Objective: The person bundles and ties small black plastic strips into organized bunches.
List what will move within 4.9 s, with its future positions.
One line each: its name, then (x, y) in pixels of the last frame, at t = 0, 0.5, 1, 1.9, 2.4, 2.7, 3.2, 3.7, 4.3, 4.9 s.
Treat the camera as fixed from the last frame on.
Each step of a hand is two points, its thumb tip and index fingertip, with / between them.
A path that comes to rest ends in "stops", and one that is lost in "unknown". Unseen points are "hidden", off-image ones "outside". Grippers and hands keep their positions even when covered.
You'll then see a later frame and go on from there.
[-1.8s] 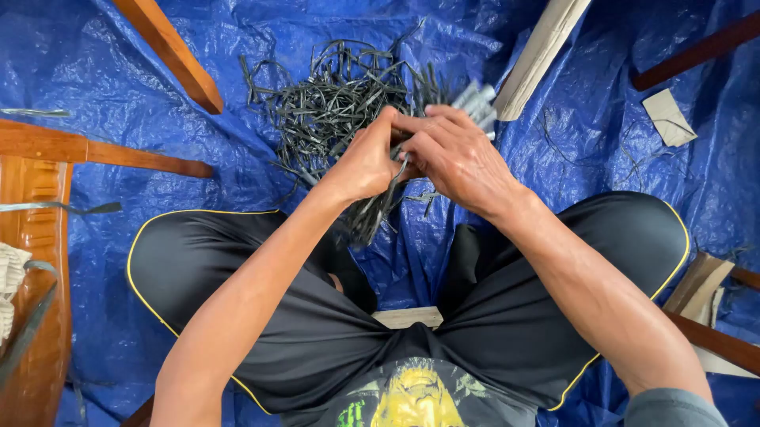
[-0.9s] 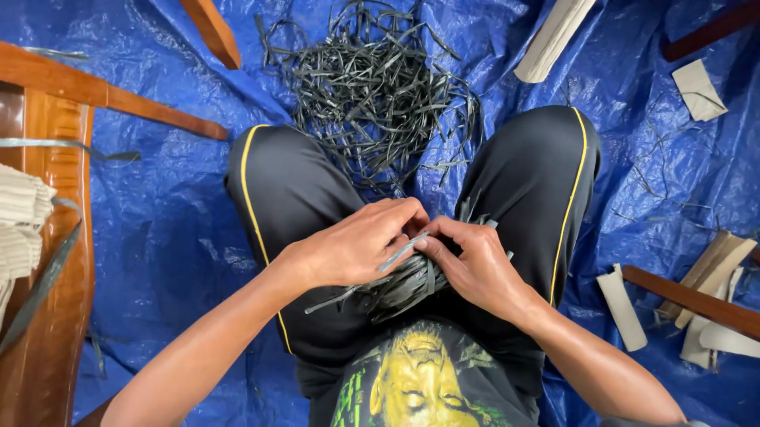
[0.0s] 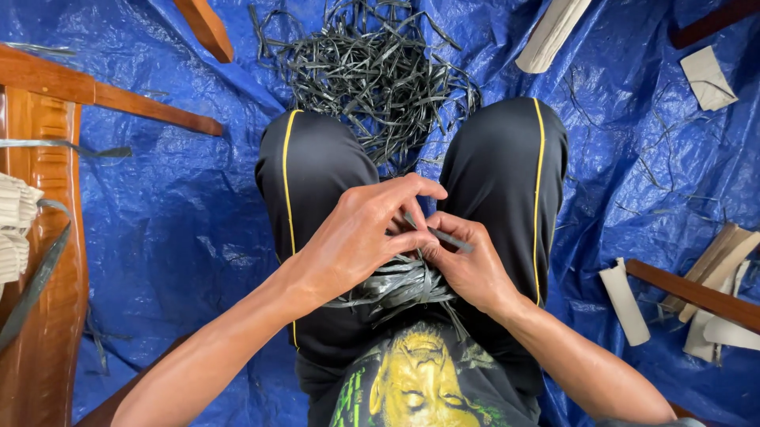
large tied bundle of black plastic strips: (410, 275) (416, 283) (421, 286) (426, 292) (438, 295) (438, 298) (446, 299) (453, 299) (445, 294) (447, 294)
left hand: (432, 242)/(437, 198) (438, 228)/(443, 192) (434, 238)/(445, 190) (428, 270)/(410, 227) (437, 281)/(425, 248) (427, 270)/(422, 259) (445, 278)/(442, 256) (452, 274)/(446, 260) (436, 246)/(446, 246) (438, 258)/(433, 262)
right hand: (417, 239)/(413, 244) (428, 234)/(423, 240) (423, 244)/(427, 252) (429, 242)/(416, 252) (444, 238)/(433, 259) (447, 238)/(434, 258) (457, 264)/(450, 270) (464, 265)/(455, 271) (455, 266)/(461, 250) (465, 260)/(470, 251)

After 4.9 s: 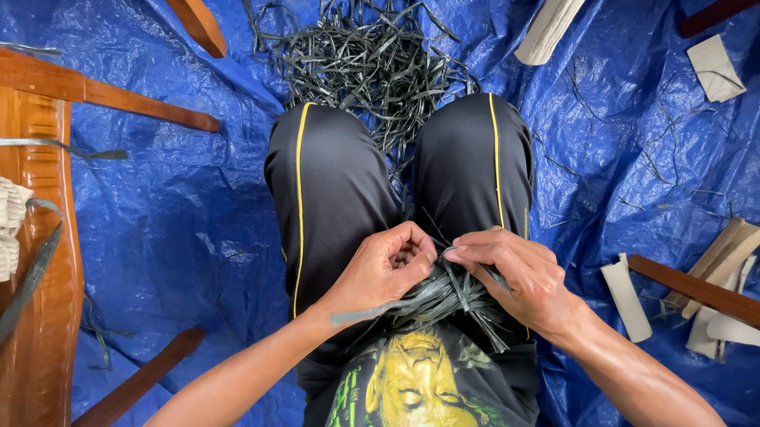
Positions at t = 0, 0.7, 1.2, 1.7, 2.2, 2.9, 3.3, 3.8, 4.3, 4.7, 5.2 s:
large tied bundle of black plastic strips: (439, 294) (441, 298) (439, 298) (437, 300) (443, 292) (424, 194) (401, 47) (427, 31) (441, 41) (446, 45) (506, 40)
left hand: (431, 258)/(427, 262) (445, 272)/(440, 263) (441, 263)/(436, 258) (438, 269)/(438, 267) (396, 239)/(392, 238) (425, 210)/(420, 136) (363, 75)/(360, 45) (394, 80)/(386, 31) (390, 103)/(410, 60) (388, 111)/(402, 53) (417, 169)/(418, 123)
right hand: (457, 260)/(461, 251) (456, 264)/(449, 256) (454, 264)/(461, 254) (448, 274)/(463, 263) (521, 372)/(540, 360) (454, 161)/(467, 167) (528, 35)/(532, 44) (404, 79)/(417, 40) (422, 99)/(422, 66) (431, 93)/(426, 64) (517, 1)/outside

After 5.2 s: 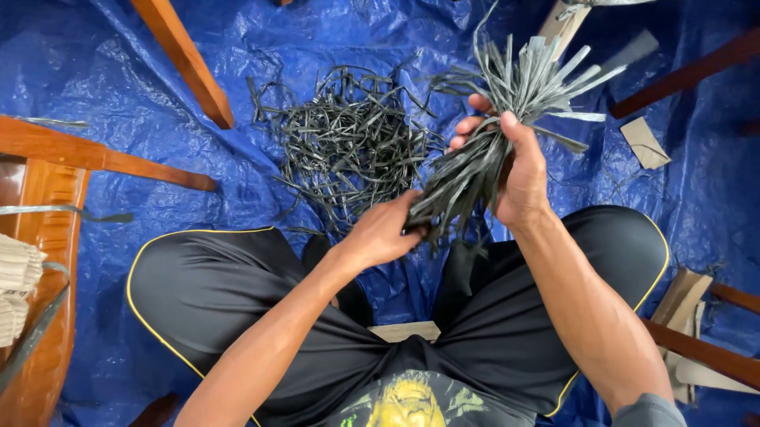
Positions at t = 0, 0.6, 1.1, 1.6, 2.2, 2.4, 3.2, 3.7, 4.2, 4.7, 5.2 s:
large tied bundle of black plastic strips: (496, 136) (474, 137) (459, 151) (453, 147) (722, 170) (640, 160) (576, 163) (519, 182) stops
small bunch of black plastic strips: hidden hidden hidden hidden hidden hidden hidden hidden hidden (387, 187) (376, 163)
left hand: (422, 235)/(420, 195) (398, 158)/(401, 141) (446, 171)/(440, 160) (463, 181)/(440, 161) (421, 165)/(419, 151) (413, 187)/(408, 173) (387, 215)/(381, 202) (379, 208)/(377, 202) (331, 222)/(299, 210) (369, 199)/(371, 188) (380, 165)/(362, 148)
right hand: (508, 115)/(474, 101) (512, 111)/(440, 111) (492, 131)/(448, 134) (471, 142)/(451, 139) (720, 152)/(705, 159) (607, 147)/(629, 134) (560, 168)/(581, 159) (555, 187)/(546, 178) (430, 226)/(429, 199) (403, 185)/(404, 189) (404, 175)/(407, 182)

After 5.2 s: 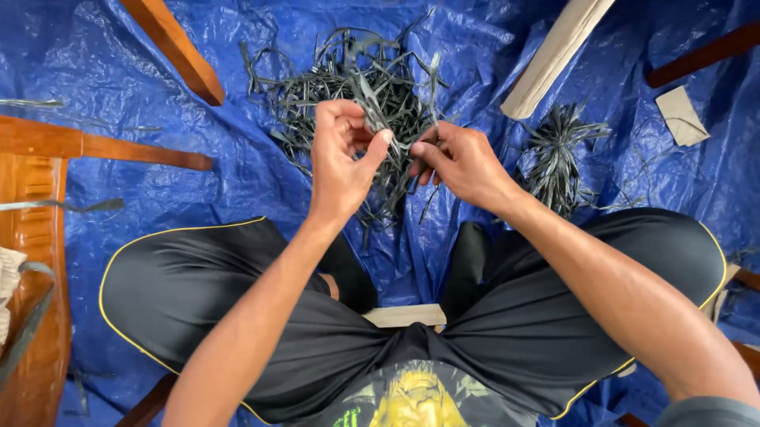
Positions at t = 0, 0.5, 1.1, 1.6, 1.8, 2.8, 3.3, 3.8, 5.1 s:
small bunch of black plastic strips: (386, 133) (404, 129) (396, 136) (405, 141) (402, 143) (399, 148) (400, 139) (395, 132) (391, 133)
left hand: (391, 136)/(370, 115) (408, 131)/(415, 119) (401, 127)/(403, 122) (414, 145)/(410, 152) (411, 139)/(410, 148) (422, 148)/(415, 154) (420, 143)/(417, 125) (409, 126)/(406, 99) (415, 127)/(417, 121)
right hand: (417, 146)/(419, 154) (408, 145)/(408, 168) (418, 135)/(413, 160) (412, 152)/(413, 170) (405, 159)/(413, 169) (416, 132)/(412, 134) (418, 130)/(416, 144) (417, 142)/(418, 160) (401, 154)/(400, 130)

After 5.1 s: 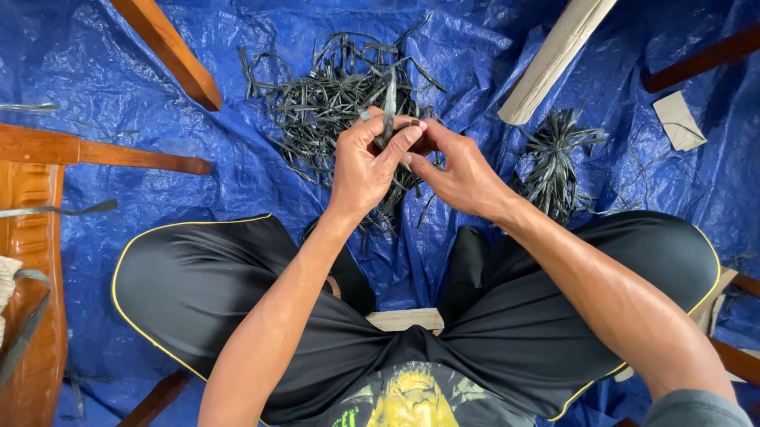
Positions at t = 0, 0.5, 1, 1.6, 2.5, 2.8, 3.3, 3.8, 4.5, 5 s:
small bunch of black plastic strips: (394, 136) (431, 147) (437, 130) (448, 135) (475, 134) (460, 145) (463, 136) (527, 140) (527, 149) (483, 146)
left hand: (418, 130)/(420, 125) (417, 131)/(418, 120) (418, 179)/(420, 172) (431, 203)/(426, 198) (346, 231)/(339, 214) (362, 167)/(361, 163) (418, 170)/(421, 171) (433, 178)/(432, 175) (436, 186)/(435, 179) (471, 172)/(475, 157)
right hand: (405, 157)/(403, 133) (463, 100)/(454, 111) (435, 113)/(428, 133) (450, 105)/(439, 116) (474, 100)/(462, 125) (452, 113)/(459, 137) (466, 105)/(440, 114) (534, 113)/(518, 136) (517, 141)/(510, 150) (480, 141)/(478, 148)

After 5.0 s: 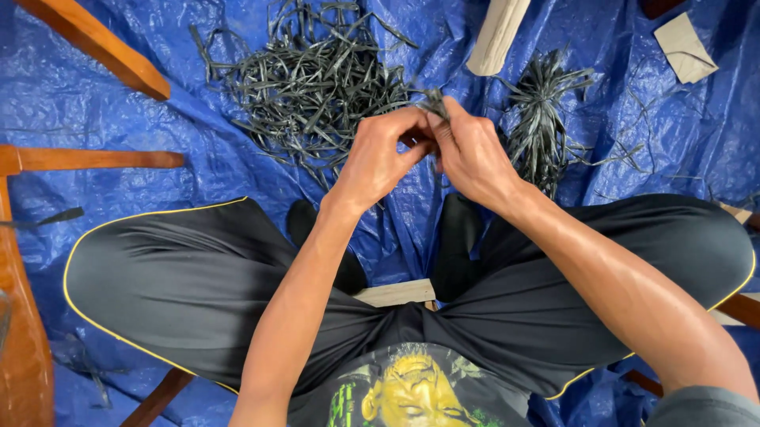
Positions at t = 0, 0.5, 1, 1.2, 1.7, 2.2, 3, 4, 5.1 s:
small bunch of black plastic strips: (439, 121) (431, 122) (428, 121) (445, 112) (449, 116) (462, 109) (487, 109) (538, 92) (464, 82)
left hand: (429, 152)/(432, 134) (408, 115)/(397, 103) (407, 109)/(404, 99) (362, 115)/(361, 114) (357, 122)/(358, 116) (381, 108)/(386, 92) (455, 134)/(459, 126) (378, 77)/(375, 68) (397, 126)/(402, 112)
right hand: (433, 116)/(436, 123) (419, 115)/(415, 131) (418, 119)/(415, 134) (434, 107)/(432, 127) (430, 107)/(445, 131) (429, 102)/(427, 92) (470, 87)/(462, 102) (524, 72)/(509, 106) (474, 30)/(445, 40)

